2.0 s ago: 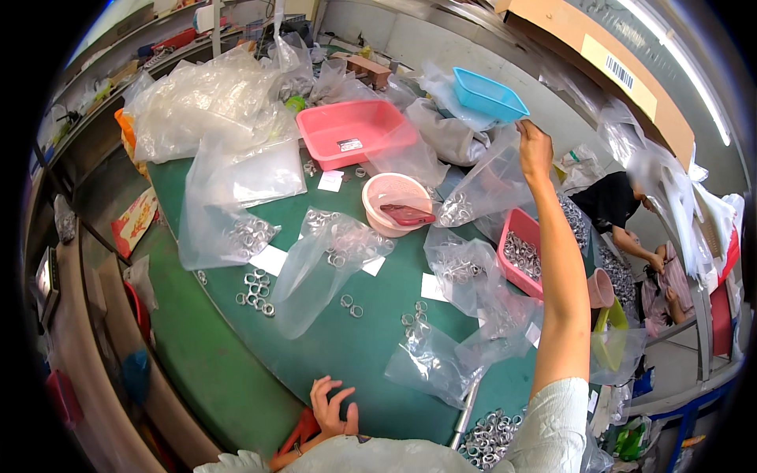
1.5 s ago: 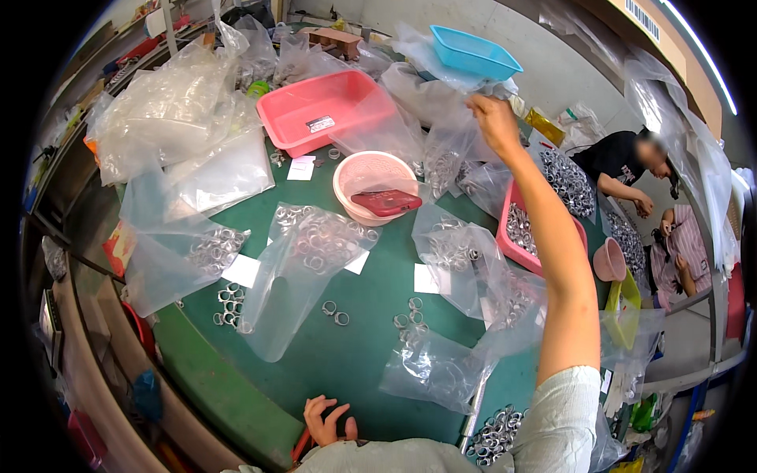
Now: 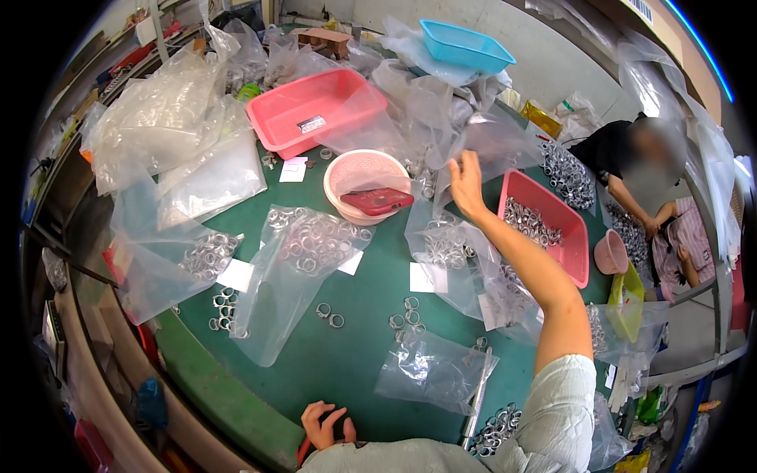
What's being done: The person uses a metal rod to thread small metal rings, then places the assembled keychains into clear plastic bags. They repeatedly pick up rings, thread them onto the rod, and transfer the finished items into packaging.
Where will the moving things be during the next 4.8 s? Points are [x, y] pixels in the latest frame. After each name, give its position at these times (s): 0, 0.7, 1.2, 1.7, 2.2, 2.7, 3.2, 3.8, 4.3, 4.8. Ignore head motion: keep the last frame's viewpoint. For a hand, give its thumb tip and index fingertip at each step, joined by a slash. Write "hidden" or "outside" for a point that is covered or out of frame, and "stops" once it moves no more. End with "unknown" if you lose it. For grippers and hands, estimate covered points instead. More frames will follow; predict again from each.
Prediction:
large clear plastic bag: [485, 154] [559, 179] [568, 412] [568, 469] [591, 430] [570, 398] [559, 387] [553, 385] [552, 394] [501, 373]
left hand: [348, 420]/[343, 411] [348, 414]/[337, 402] outside/[471, 409] outside/[461, 443] outside/[456, 439] [438, 467]/[449, 423] [436, 470]/[446, 420] [437, 465]/[440, 418] [438, 461]/[437, 414] [456, 472]/[454, 416]
right hand: [458, 159]/[464, 159] [623, 162]/[610, 167] [680, 372]/[665, 370] [608, 425]/[574, 381] [561, 463]/[548, 424] [563, 444]/[548, 406] [560, 429]/[544, 391] [539, 434]/[533, 388] outside/[525, 400] [505, 458]/[522, 394]

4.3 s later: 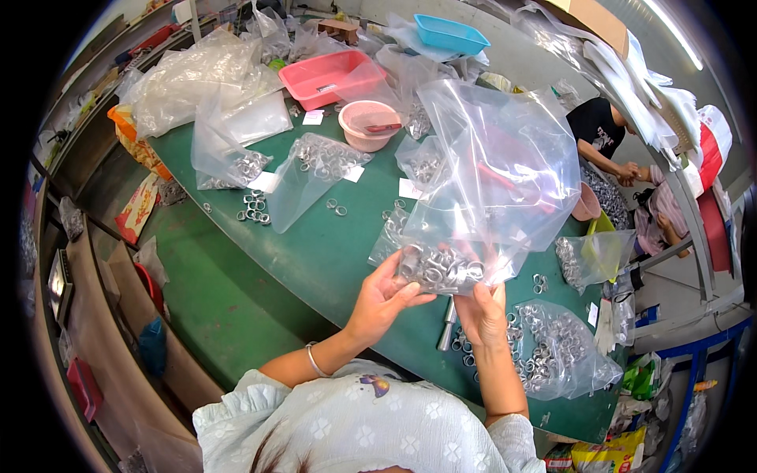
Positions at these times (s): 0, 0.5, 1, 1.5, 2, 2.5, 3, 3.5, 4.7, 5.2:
clear plastic bag of metal rings: [413, 97] [413, 97] [413, 97] [413, 97] [413, 97] [413, 97] [413, 97] [421, 104] [421, 110] [424, 112]
large clear plastic bag: [487, 189] [451, 185] [461, 203] [475, 246] [436, 242] [485, 259] [540, 237] [508, 118] [461, 72] [457, 75]
left hand: [415, 285]/[414, 246] [433, 303]/[427, 244] [413, 313]/[422, 263] [399, 315]/[413, 282] [371, 303]/[376, 276] [431, 324]/[446, 293] [407, 123]/[418, 100] [417, 86]/[422, 85] [427, 91]/[430, 85] [427, 91]/[428, 83]
right hand: [482, 282]/[481, 231] [474, 283]/[483, 242] [553, 242]/[576, 207] [481, 304]/[479, 271] [448, 317]/[440, 289] [462, 290]/[466, 278] [528, 261]/[530, 243] [518, 118]/[509, 118] [455, 88]/[457, 88] [449, 87]/[447, 84]

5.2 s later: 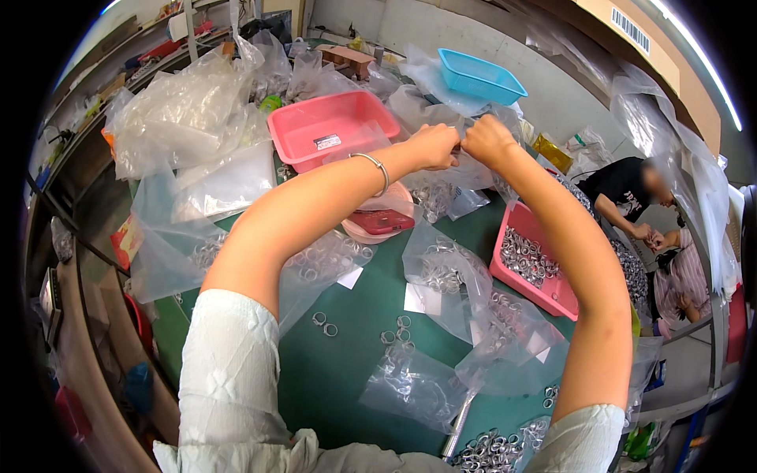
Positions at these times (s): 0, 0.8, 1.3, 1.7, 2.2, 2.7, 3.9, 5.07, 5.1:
clear plastic bag of metal rings: [444, 183] [445, 179] [442, 184] [441, 184] [442, 181] [441, 180] [457, 175] stops
large clear plastic bag: [491, 142] [481, 170] [477, 134] [472, 134] [478, 116] [514, 115] [277, 65] hidden hidden
small empty clear plastic bag: [413, 388] [413, 388] [413, 388] [413, 388] [413, 388] [413, 388] [413, 388] [306, 135] [306, 118]
left hand: [451, 163]/[453, 151] [448, 136]/[440, 135] [445, 160]/[426, 127] [420, 164]/[396, 144] [429, 150]/[422, 144] [443, 140]/[424, 130] [261, 86]/[263, 65] [270, 164]/[274, 149] [271, 141]/[274, 127]
right hand: [480, 159]/[477, 153] [508, 185]/[505, 188] [530, 102]/[533, 106] [533, 93]/[538, 100] [530, 80]/[538, 82] [582, 99]/[588, 101] [441, 466]/[457, 458] [418, 450]/[428, 431] [424, 451]/[434, 433]

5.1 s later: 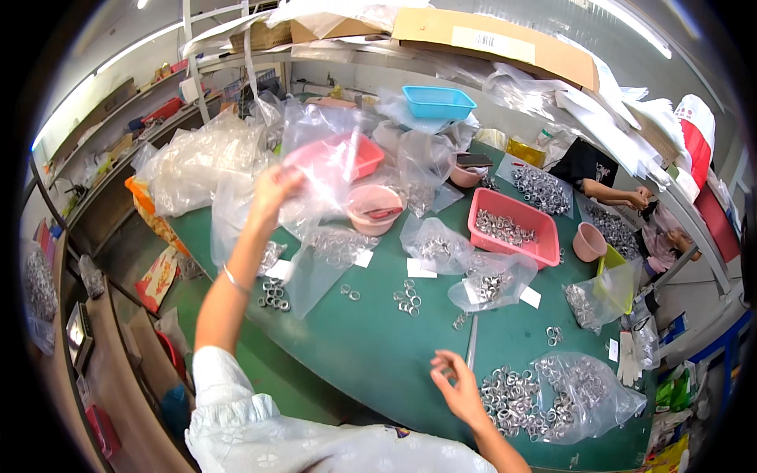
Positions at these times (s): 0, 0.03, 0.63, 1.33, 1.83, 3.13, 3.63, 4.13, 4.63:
small empty clear plastic bag: [319, 160] [316, 150] [325, 192] [311, 189] [318, 145] [329, 140] [329, 155] [334, 161] [334, 161]
tapered metal rod: [472, 343] [472, 343] [471, 358] [469, 356] [471, 361] [474, 362] [499, 361] [505, 384] [527, 414]
left hand: [302, 176]/[301, 169] [299, 164]/[297, 157] [317, 169]/[322, 149] [316, 187]/[317, 162] [320, 117]/[327, 110] [310, 152]/[309, 154] [307, 143]/[302, 138] [400, 343]/[410, 320] [478, 388]/[483, 380]
right hand: [434, 372]/[438, 353] [439, 374]/[444, 357] [460, 396]/[487, 382] [458, 393]/[471, 387] [458, 392]/[472, 391] [463, 402]/[477, 396] [485, 399]/[494, 395] [492, 422]/[493, 416] [510, 450]/[509, 443]

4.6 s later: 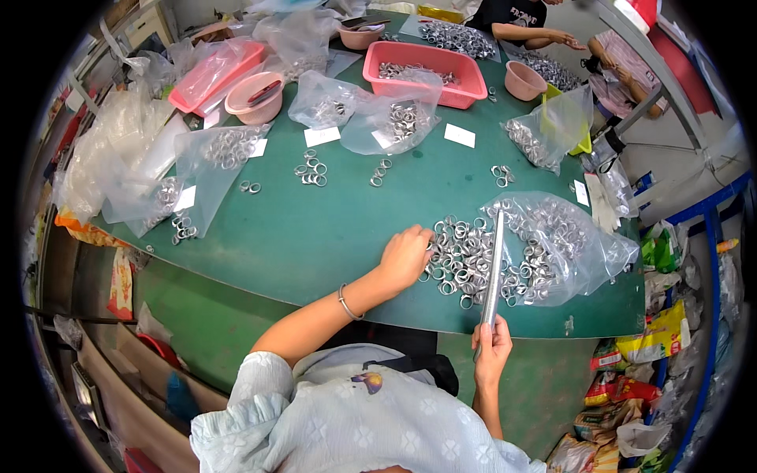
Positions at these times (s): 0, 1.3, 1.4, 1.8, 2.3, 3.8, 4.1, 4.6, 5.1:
tapered metal rod: [493, 272] [416, 303] [413, 305] [401, 313] [395, 319] [393, 312] [402, 299] [392, 299] [381, 294]
small silver ring: [428, 246] [387, 275] [386, 280] [402, 309] [398, 317] [394, 309] [396, 294] [379, 301] [280, 268]
left hand: [427, 251]/[429, 241] [386, 290]/[387, 258] [385, 295]/[390, 266] [400, 327]/[409, 301] [398, 334]/[405, 308] [394, 324]/[398, 300] [395, 304]/[402, 287] [383, 310]/[390, 297] [270, 268]/[289, 254]
right hand: [485, 323]/[483, 314] [445, 345]/[457, 322] [445, 346]/[457, 323] [440, 354]/[449, 329] [436, 356]/[441, 331] [432, 351]/[437, 326] [431, 344]/[438, 320] [422, 348]/[425, 322] [416, 333]/[418, 313]

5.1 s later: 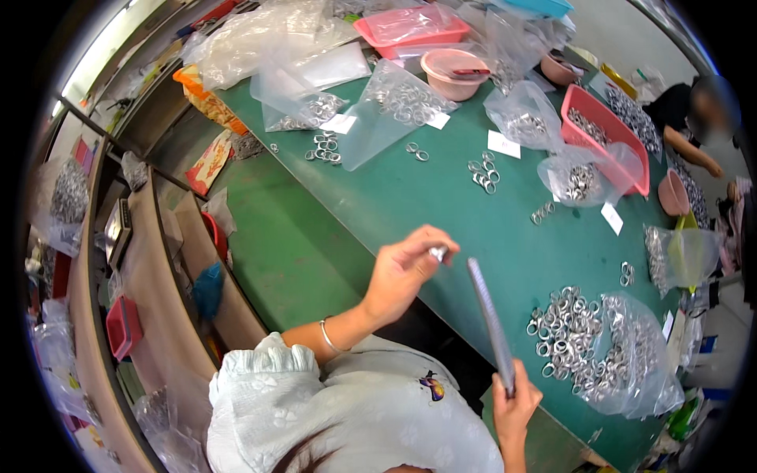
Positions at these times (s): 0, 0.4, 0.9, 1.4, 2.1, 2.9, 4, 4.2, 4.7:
tapered metal rod: [492, 325] [493, 329] [565, 350] [561, 352] [519, 357] [497, 361] [493, 368] [494, 367] [503, 359]
small silver ring: [439, 253] [345, 177] hidden hidden hidden hidden hidden hidden hidden
small silver ring: hidden hidden hidden [550, 280] [527, 326] [521, 367] [516, 376] [516, 375] [519, 363]
left hand: [434, 249]/[451, 244] [353, 185]/[347, 172] [500, 299]/[515, 276] [543, 287]/[548, 282] [524, 336]/[539, 320] [514, 385]/[528, 365] [507, 393]/[523, 372] [508, 389]/[527, 372] [514, 377]/[529, 361]
right hand: [498, 377]/[512, 361] [500, 377]/[512, 363] [541, 393]/[555, 384] [536, 396]/[551, 385] [517, 403]/[536, 388] [506, 406]/[526, 392] stops

